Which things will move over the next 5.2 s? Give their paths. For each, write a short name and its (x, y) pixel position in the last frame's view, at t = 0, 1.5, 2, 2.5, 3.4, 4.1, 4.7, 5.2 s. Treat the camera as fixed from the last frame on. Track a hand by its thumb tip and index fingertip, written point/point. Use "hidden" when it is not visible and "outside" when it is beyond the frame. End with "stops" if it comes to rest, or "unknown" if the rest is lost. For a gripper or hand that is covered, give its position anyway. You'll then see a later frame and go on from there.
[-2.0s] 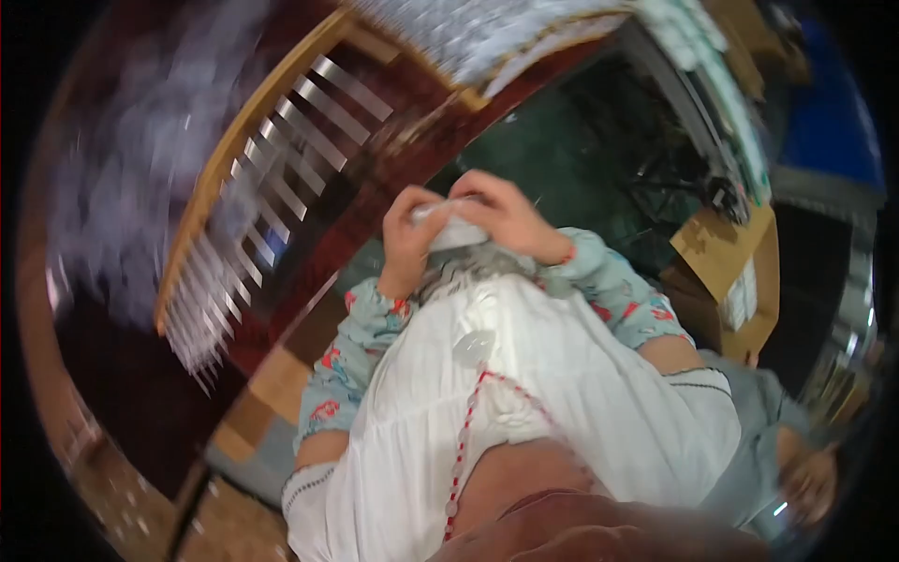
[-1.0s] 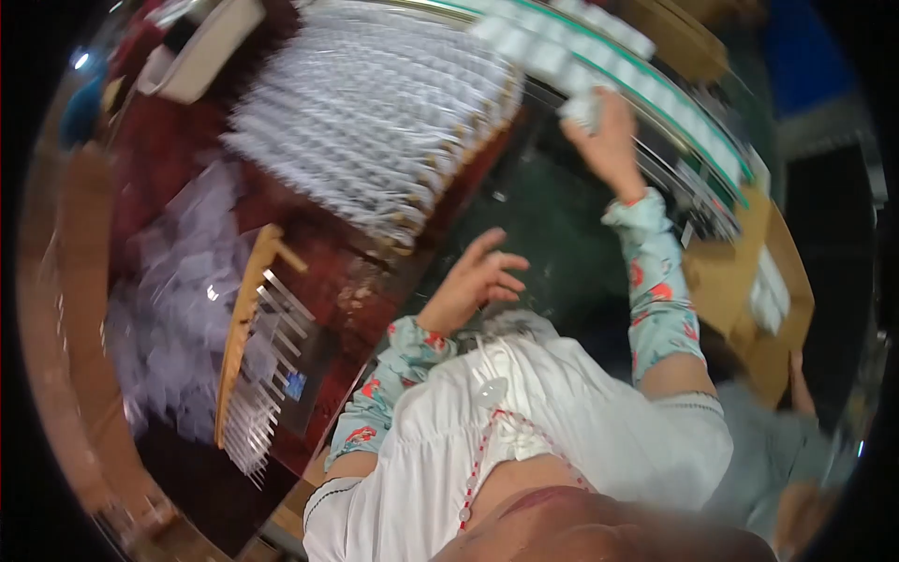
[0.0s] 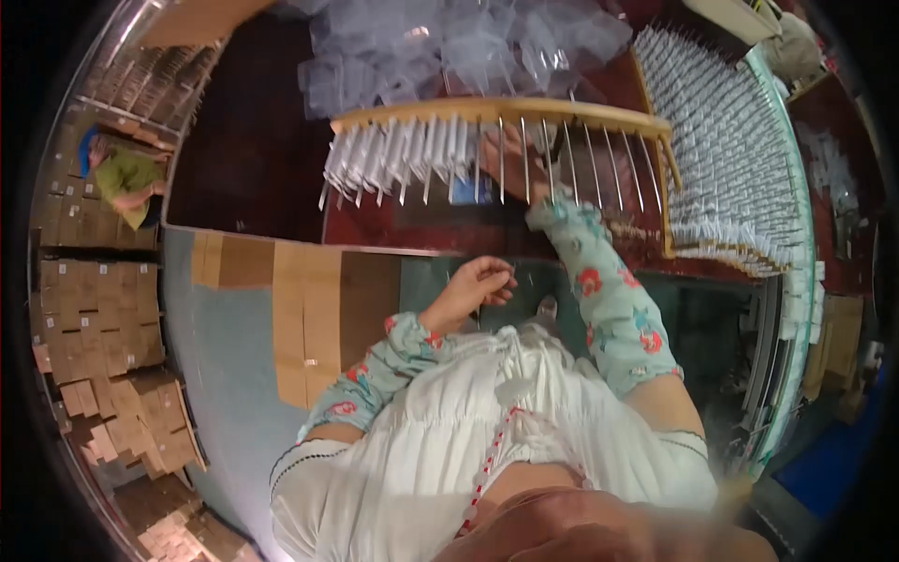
clear plastic floss pick case: hidden (437, 281) (460, 270) (432, 271) (500, 293) (596, 305) (612, 315) (613, 319)
bundle of white floss picks: hidden (464, 245) (446, 281) (433, 276) (496, 300) (593, 309) (608, 317) (611, 321)
left hand: (504, 276)/(510, 273) (418, 264)/(452, 270) (441, 238)/(476, 250) (407, 240)/(452, 248) (468, 240)/(522, 275) (600, 307)/(594, 288) (607, 321)/(610, 300) (615, 323)/(614, 301)
right hand: (502, 156)/(496, 137) (467, 254)/(464, 230) (476, 293)/(454, 265) (449, 182)/(441, 136) (525, 273)/(528, 248) (608, 313)/(616, 297) (611, 329)/(635, 311) (617, 332)/(636, 315)

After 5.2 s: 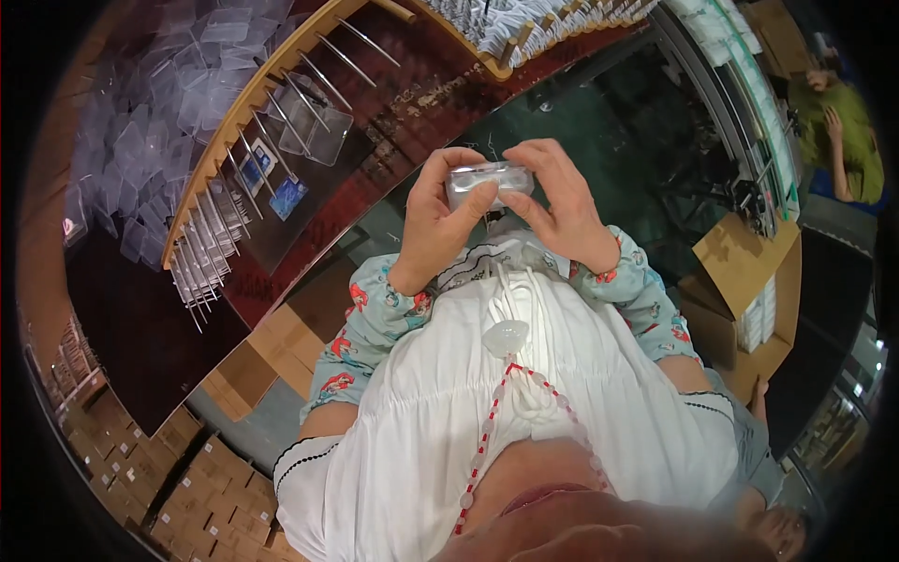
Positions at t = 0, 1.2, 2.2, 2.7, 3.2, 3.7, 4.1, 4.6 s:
clear plastic floss pick case: (490, 184) (547, 166) (742, 60) hidden hidden hidden hidden hidden
bundle of white floss picks: (489, 188) (530, 179) hidden hidden hidden hidden hidden hidden
stack of wooden racks loaded with floss picks: (478, 22) (478, 22) (478, 22) (478, 22) (478, 22) (478, 22) (478, 22) outside
left hand: (494, 188)/(481, 162) (526, 169)/(523, 156) (511, 114)/(504, 109) (455, 59)/(433, 54) (453, 49)/(443, 47) (450, 53)/(439, 50) (429, 54)/(419, 51) (455, 54)/(438, 46)
right hand: (507, 195)/(513, 161) (541, 174)/(541, 162) (711, 65)/(728, 52) (553, 76)/(554, 62) (530, 81)/(536, 61) (543, 73)/(556, 48) (550, 68)/(557, 41) (542, 64)/(551, 36)

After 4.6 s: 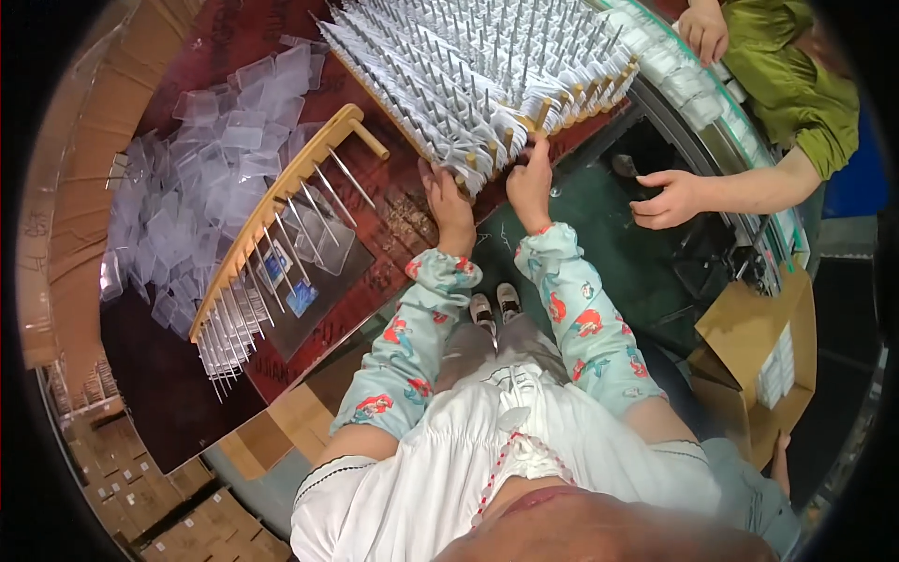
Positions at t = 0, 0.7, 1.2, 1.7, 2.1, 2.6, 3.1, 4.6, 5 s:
stack of wooden racks loaded with floss picks: (421, 91) (466, 187) (498, 214) (522, 223) (669, 168) (732, 157) (787, 80) hidden hidden
stack of wooden racks loaded with floss picks: (558, 35) (558, 35) (558, 35) (558, 35) (558, 35) (558, 35) (558, 35) (558, 35) (574, 19)
left hand: (442, 168)/(430, 157) (474, 260)/(466, 233) (475, 296)/(471, 274) (511, 315)/(491, 289) (649, 241)/(634, 191) (729, 152)/(730, 160) (719, 98)/(739, 122) (469, 148)/(452, 139) (466, 152)/(451, 143)
right hand: (526, 168)/(533, 137) (529, 214)/(509, 200) (548, 264)/(529, 258) (524, 143)/(498, 168) outside/(532, 1) (733, 155)/(750, 207) (785, 161)/(778, 135) (551, 142)/(562, 131) (575, 120)/(589, 130)

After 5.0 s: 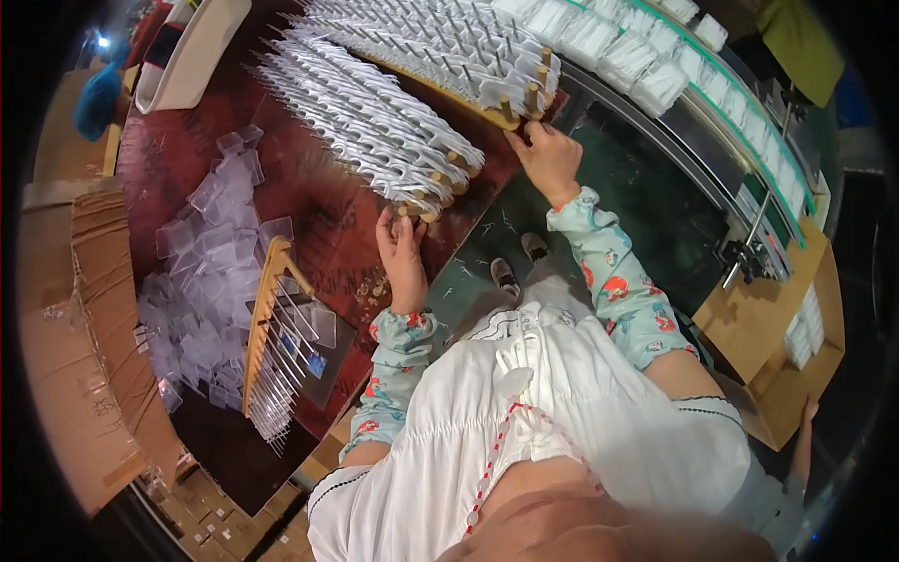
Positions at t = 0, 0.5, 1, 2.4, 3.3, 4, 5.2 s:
stack of wooden racks loaded with floss picks: (372, 124) (354, 128) (370, 165) (401, 155) (329, 176) stops
stack of wooden racks loaded with floss picks: (442, 45) (352, 113) stops
left hand: (400, 219)/(390, 205) (396, 205)/(382, 186) (446, 271)/(421, 248) (486, 245)/(425, 227) (377, 346)/(360, 338) (269, 454)/(254, 452) (376, 390)/(328, 375)
right hand: (510, 135)/(530, 141) (465, 134)/(457, 129) (514, 192)/(499, 187) (506, 226)/(515, 204) (351, 334)/(323, 333) (338, 302)/(334, 283) (347, 381)/(344, 377)

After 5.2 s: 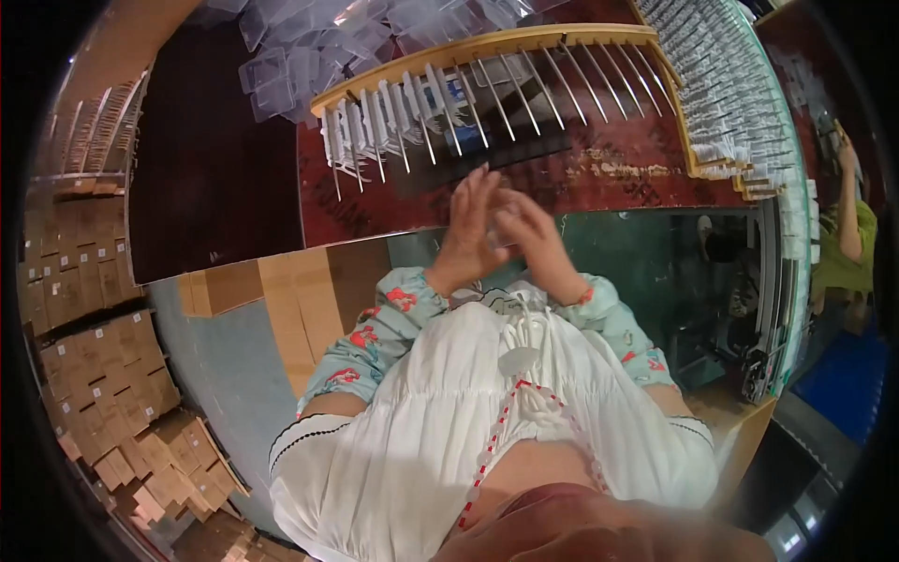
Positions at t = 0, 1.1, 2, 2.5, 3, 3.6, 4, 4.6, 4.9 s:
clear plastic floss pick case: (497, 222) (490, 185) (467, 196) (498, 199) (602, 208) (641, 235) (781, 285) (782, 261) (785, 265)
bundle of white floss picks: (437, 90) (482, 202) (470, 206) (495, 210) (603, 209) (642, 242) (784, 286) hidden hidden
left hand: (506, 241)/(487, 178) (461, 160)/(503, 174) (430, 169)/(479, 173) (465, 158)/(523, 166) (589, 203)/(606, 199) (640, 233)/(640, 220) (653, 254)/(665, 231) (652, 267)/(663, 250) (710, 279)/(729, 266)
right hand: (513, 203)/(499, 196) (515, 208)/(506, 192) (464, 121)/(444, 88) (520, 224)/(519, 179) (613, 234)/(615, 221) (652, 241)/(651, 224) (775, 282)/(780, 281) (766, 261)/(795, 260) (771, 263)/(800, 262)

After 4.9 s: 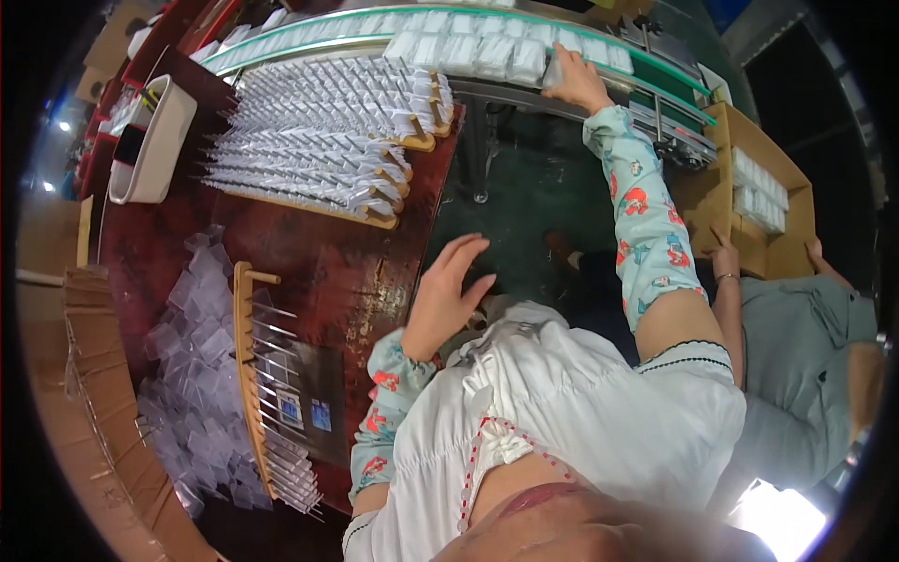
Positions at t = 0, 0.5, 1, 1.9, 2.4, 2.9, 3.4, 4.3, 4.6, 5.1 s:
clear plastic floss pick case: (527, 62) (521, 64) (523, 67) (527, 71) (631, 71) hidden hidden hidden hidden hidden
clear plastic floss pick case: (555, 70) hidden hidden (555, 83) (661, 90) hidden hidden hidden hidden hidden
left hand: (490, 278)/(485, 243) (440, 80)/(441, 20) (435, 76)/(445, 42) (470, 70)/(489, 29) (587, 83)/(607, 63) (610, 72)/(606, 45) (611, 78)/(610, 69) (534, 118)/(543, 71) (603, 109)/(583, 54) (591, 89)/(571, 58)
right hand: (546, 92)/(556, 44) (509, 87)/(507, 35) (493, 84)/(496, 37) (529, 77)/(518, 32) (665, 107)/(656, 73) (659, 93)/(663, 65) (663, 89)/(668, 75) (614, 126)/(618, 123) (645, 89)/(656, 74) (630, 86)/(634, 65)

